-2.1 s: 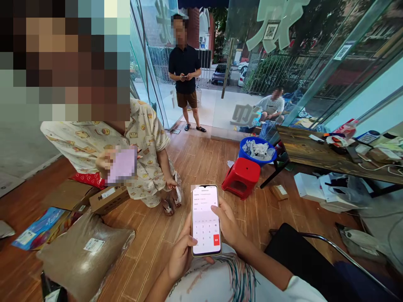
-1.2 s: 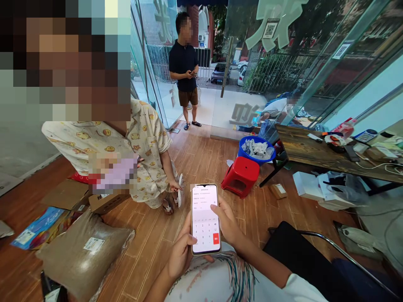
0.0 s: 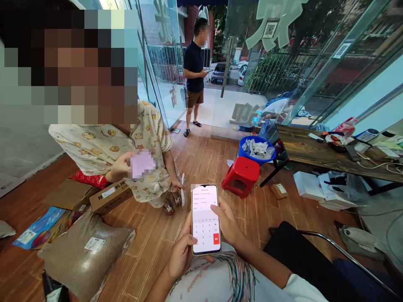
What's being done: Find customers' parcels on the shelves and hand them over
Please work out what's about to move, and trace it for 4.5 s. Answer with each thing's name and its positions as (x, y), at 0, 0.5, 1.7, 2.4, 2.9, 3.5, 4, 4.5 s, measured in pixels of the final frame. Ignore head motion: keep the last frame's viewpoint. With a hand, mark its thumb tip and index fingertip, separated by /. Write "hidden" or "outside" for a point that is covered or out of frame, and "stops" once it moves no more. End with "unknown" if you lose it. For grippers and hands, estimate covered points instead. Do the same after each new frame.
left hand: (196, 241)/(196, 206) (197, 242)/(196, 207) (197, 234)/(193, 203) (193, 233)/(191, 202) (193, 232)/(190, 202) (194, 232)/(192, 202) (194, 234)/(193, 203) (194, 238)/(193, 206)
right hand: (210, 205)/(206, 202) (212, 206)/(206, 203) (211, 220)/(205, 212) (204, 227)/(202, 205) (203, 227)/(202, 203) (206, 242)/(202, 207) (203, 244)/(202, 208) (218, 226)/(206, 208)

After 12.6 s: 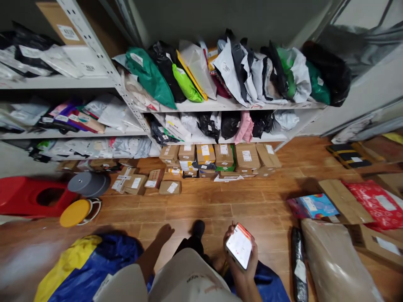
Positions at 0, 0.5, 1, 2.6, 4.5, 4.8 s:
smartphone: (240, 246) (219, 271) (192, 201) (204, 159) stops
brown taped parcel with white shipping label: (190, 174) (190, 174) (190, 174) hidden (189, 189) (189, 191)
left hand: (179, 226)/(176, 225) (178, 228)/(177, 230) (185, 186)/(185, 187) unknown
right hand: (249, 235)/(239, 224) (229, 258)/(215, 254) (194, 193)/(190, 195) (196, 169)/(194, 170) (192, 194)/(193, 194) (193, 185)/(197, 182)

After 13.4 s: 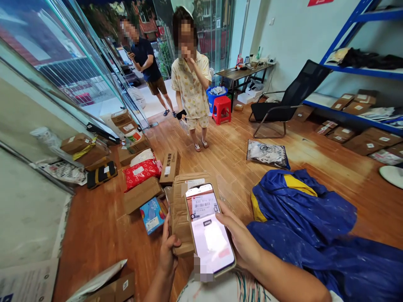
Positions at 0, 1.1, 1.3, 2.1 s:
smartphone: (210, 231) (273, 233) (287, 238) (248, 108)
brown taped parcel with white shipping label: hidden (242, 209) (260, 212) (231, 101)
right hand: (215, 212)/(206, 202) (271, 218)/(260, 223) (280, 225)/(271, 227) (244, 104)/(241, 107)

